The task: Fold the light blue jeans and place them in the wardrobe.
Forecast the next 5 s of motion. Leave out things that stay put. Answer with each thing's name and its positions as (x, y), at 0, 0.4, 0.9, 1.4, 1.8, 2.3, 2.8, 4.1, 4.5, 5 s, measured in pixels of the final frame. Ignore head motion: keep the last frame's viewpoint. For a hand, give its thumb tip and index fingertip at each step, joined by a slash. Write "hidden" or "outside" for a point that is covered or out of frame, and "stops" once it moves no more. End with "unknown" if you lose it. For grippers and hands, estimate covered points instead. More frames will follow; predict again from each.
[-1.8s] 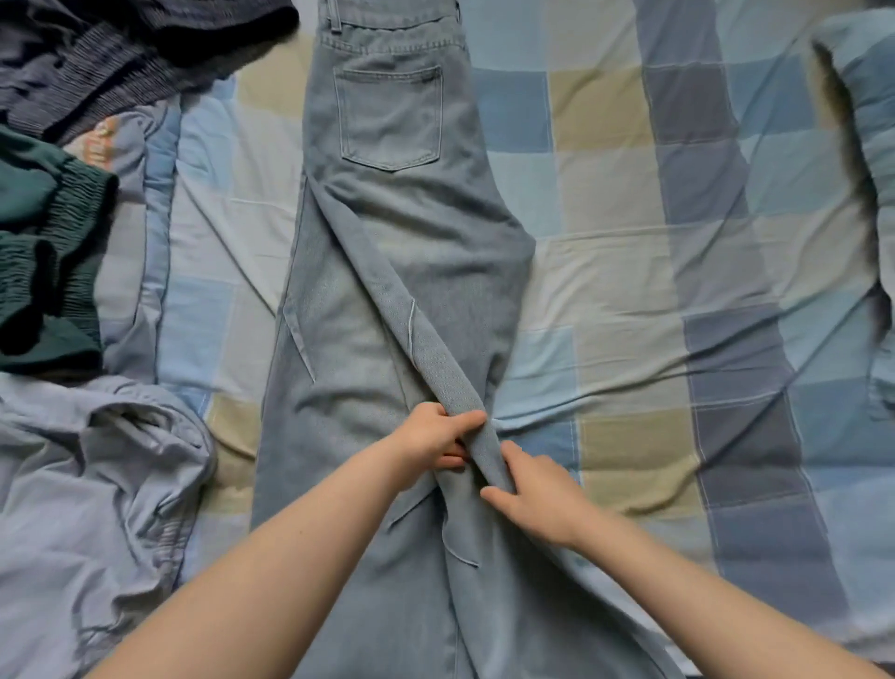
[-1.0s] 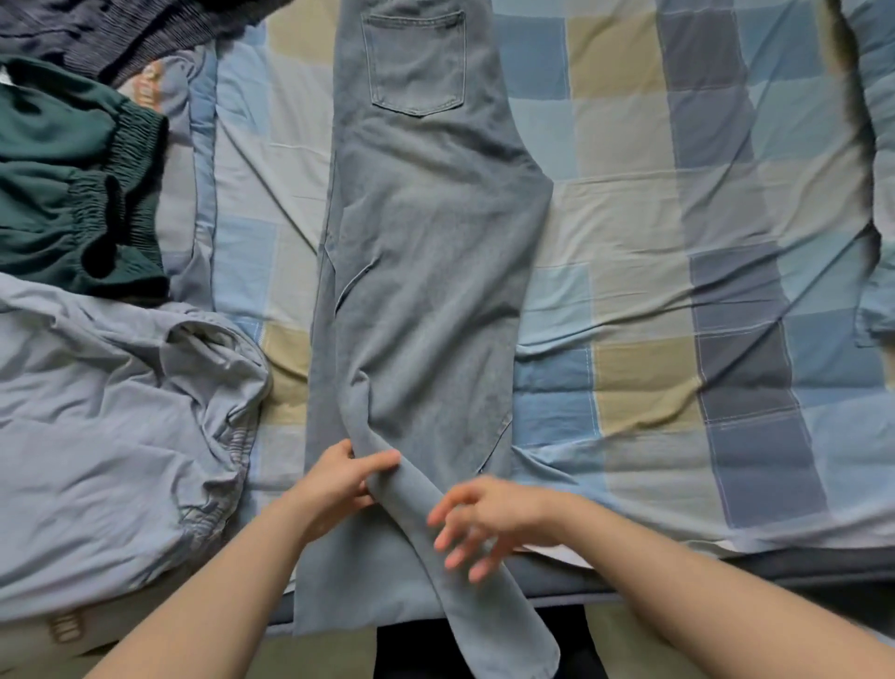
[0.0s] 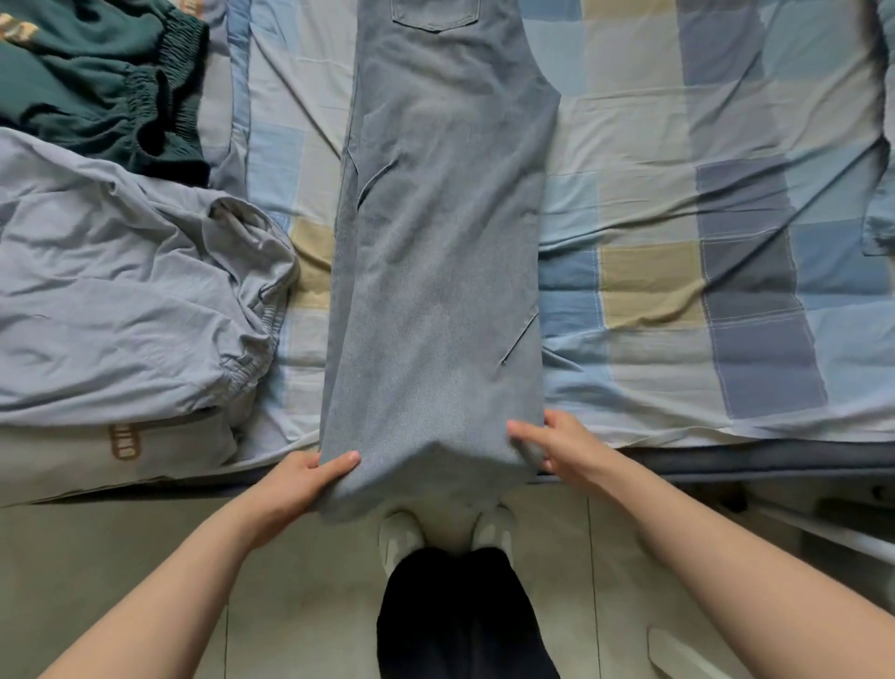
light blue jeans: (445, 238) (431, 255) (429, 266) (428, 280) (423, 313) (421, 226) (435, 192) (467, 251) (457, 142) (446, 165)
left hand: (368, 454)/(372, 470) (341, 472)/(339, 499) (322, 495)/(318, 514) (352, 526)/(346, 496) (352, 545)/(353, 518) (315, 431)/(319, 418) (357, 376)/(336, 366) (377, 533)/(389, 491) (371, 99)/(358, 102) (388, 281)/(369, 273)
right hand: (507, 426)/(504, 420) (511, 471)/(506, 484) (531, 513)/(532, 522) (487, 466)/(489, 462) (483, 535)/(485, 512) (515, 425)/(507, 419) (510, 372)/(518, 369) (604, 428)/(599, 431) (621, 98)/(625, 82) (517, 275)/(530, 277)

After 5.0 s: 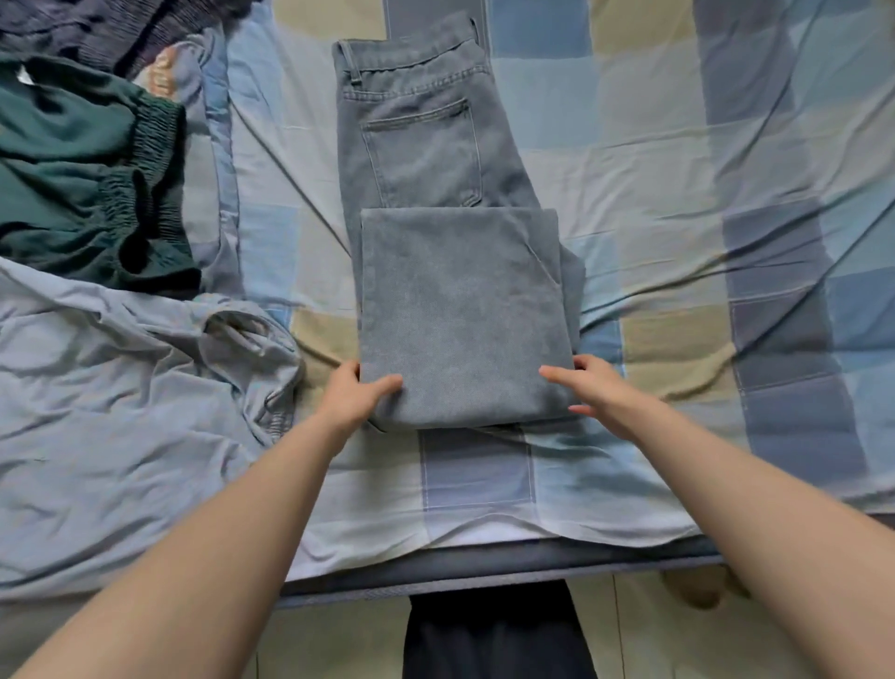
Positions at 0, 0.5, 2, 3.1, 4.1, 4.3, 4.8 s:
light blue jeans: (454, 252) (463, 270) (460, 252) (467, 282) (475, 254) (470, 261) (456, 263)
left hand: (400, 383)/(379, 369) (407, 439)/(397, 444) (384, 245)/(361, 256) (415, 325)/(405, 336) (475, 372)/(475, 351) (502, 370)/(491, 364) (483, 330)/(551, 283)
right hand: (537, 370)/(550, 365) (552, 425)/(548, 417) (555, 234)/(562, 227) (540, 323)/(558, 316) (559, 344)/(564, 357) (613, 251)/(606, 267) (550, 255)/(560, 259)

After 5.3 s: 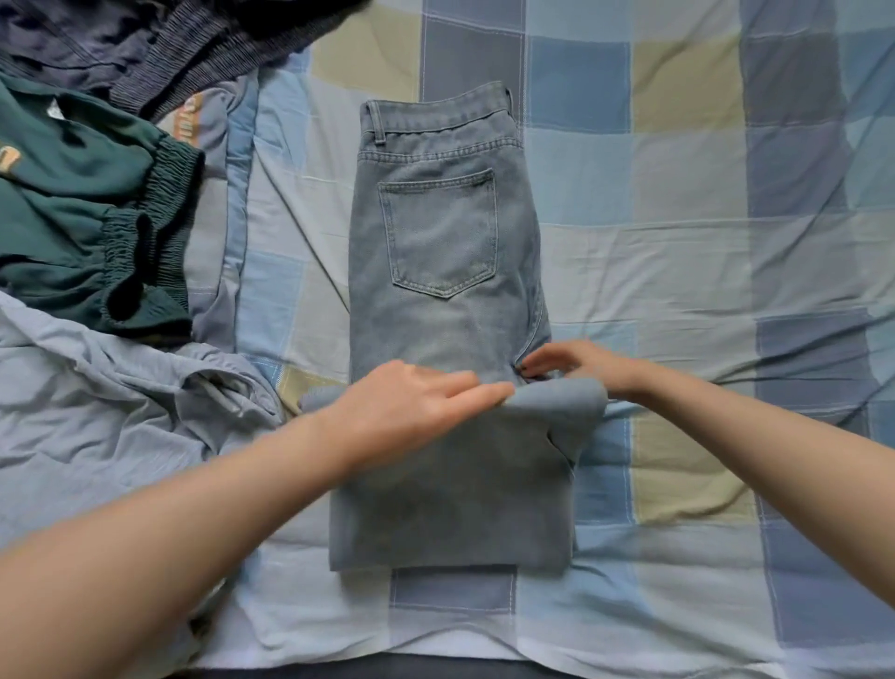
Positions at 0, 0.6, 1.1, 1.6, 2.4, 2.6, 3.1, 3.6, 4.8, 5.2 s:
light blue jeans: (447, 336) (453, 335) (449, 330) (451, 335) (451, 245) (451, 250) (452, 291) (455, 311) hidden hidden
left hand: (446, 404)/(504, 383) (386, 333)/(376, 327) (340, 366)/(399, 361) (373, 359)/(413, 347) (364, 309)/(350, 320) (366, 330)/(361, 334) (374, 358)/(355, 344) (373, 324)/(338, 298) unknown
right hand: (548, 390)/(522, 374) (541, 367)/(543, 343) (553, 364)/(503, 367) (533, 356)/(494, 355) (543, 272)/(541, 283) (541, 296)/(544, 287) (556, 296)/(562, 290) (536, 305)/(570, 273) unknown

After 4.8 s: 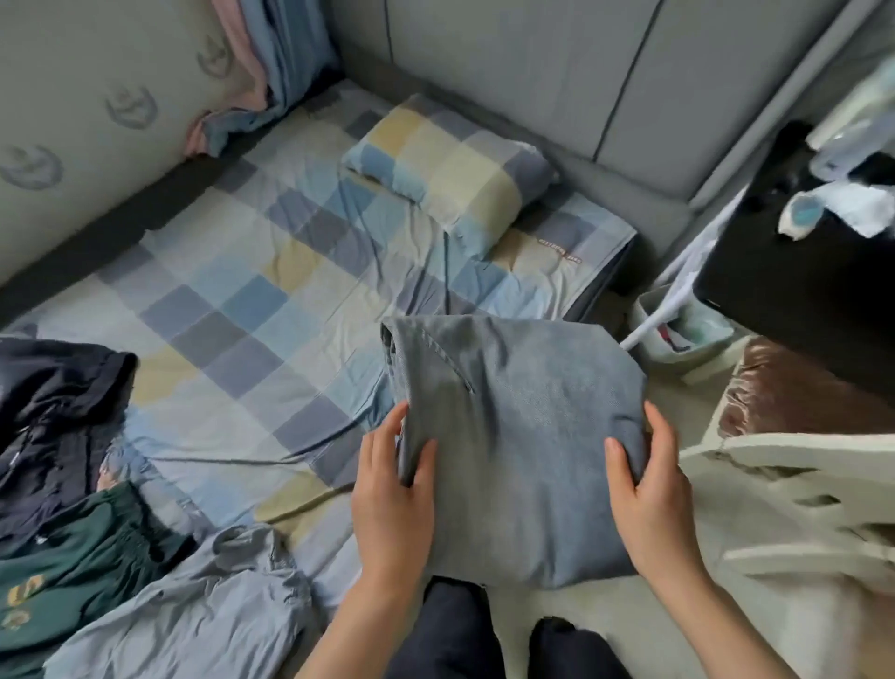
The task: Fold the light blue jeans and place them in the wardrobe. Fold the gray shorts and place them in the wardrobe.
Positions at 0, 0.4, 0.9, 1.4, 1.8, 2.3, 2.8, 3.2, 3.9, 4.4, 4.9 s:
light blue jeans: (520, 448) outside outside outside outside outside outside outside outside hidden hidden
left hand: (429, 447)/(406, 405) (857, 547)/(867, 492) outside outside outside outside outside outside outside outside outside
right hand: (611, 442)/(641, 402) outside outside outside outside outside outside outside outside outside outside

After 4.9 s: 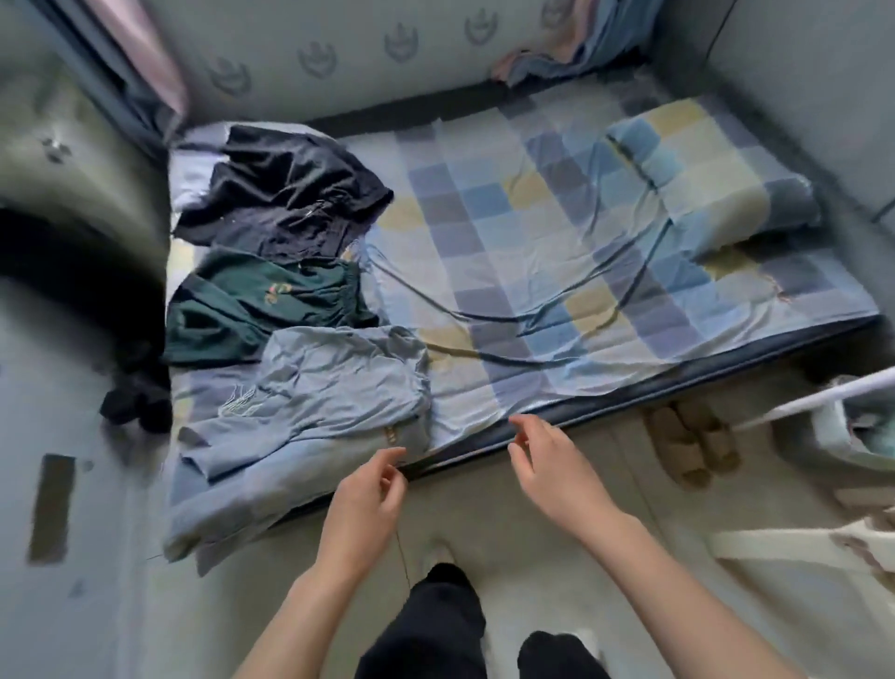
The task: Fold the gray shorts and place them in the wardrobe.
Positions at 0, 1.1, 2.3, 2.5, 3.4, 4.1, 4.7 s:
gray drawstring shorts: (322, 392) (322, 392) (324, 355) (330, 356) (447, 264) (571, 270) (570, 251)
left hand: (399, 478)/(411, 453) (392, 396)/(382, 374) (329, 319)/(315, 319) (294, 265)/(281, 278) (307, 208)/(385, 196) (472, 242)/(459, 235) (460, 266)/(454, 266)
right hand: (512, 443)/(510, 418) (431, 372)/(432, 385) (337, 364)/(333, 352) (355, 314)/(352, 315) (572, 190)/(561, 204) (718, 206)/(719, 207) (684, 177)/(704, 168)

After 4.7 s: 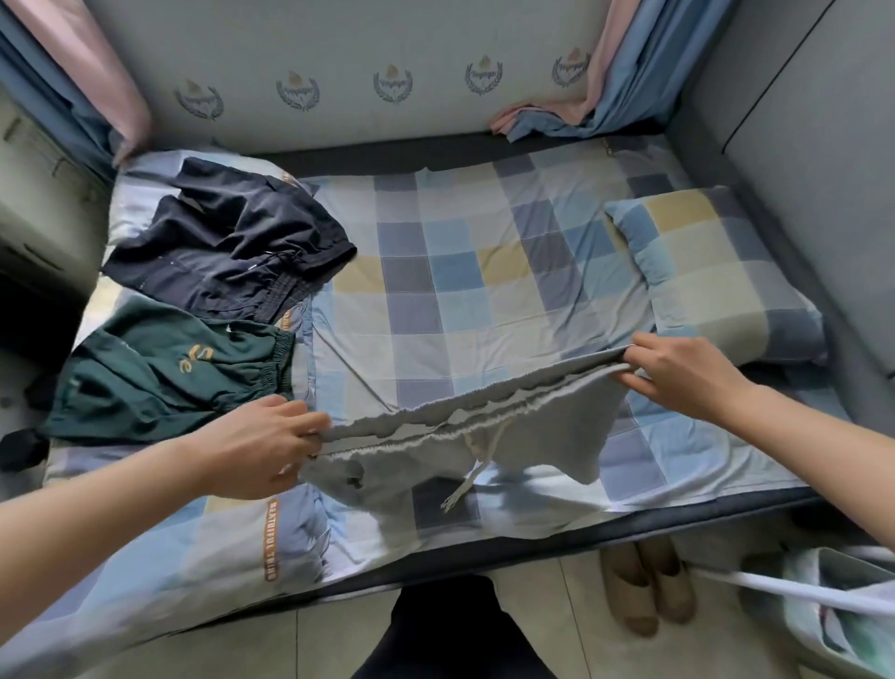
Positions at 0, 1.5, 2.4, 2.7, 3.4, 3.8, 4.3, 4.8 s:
gray drawstring shorts: (468, 441) (468, 465) (449, 411) (449, 411) (447, 413) (453, 412) (459, 416) (450, 411)
left hand: (300, 472)/(297, 465) (377, 422)/(372, 423) (369, 340)/(359, 328) (425, 439)/(425, 436) (430, 481)/(423, 484) (438, 380)/(439, 382) (463, 400)/(472, 392) (531, 427)/(518, 426)
right hand: (622, 375)/(646, 374) (532, 387)/(534, 381) (510, 318)/(510, 309) (471, 418)/(453, 409) (475, 486)/(463, 471) (464, 473)/(460, 446) (552, 440)/(565, 427) (525, 458)/(518, 440)

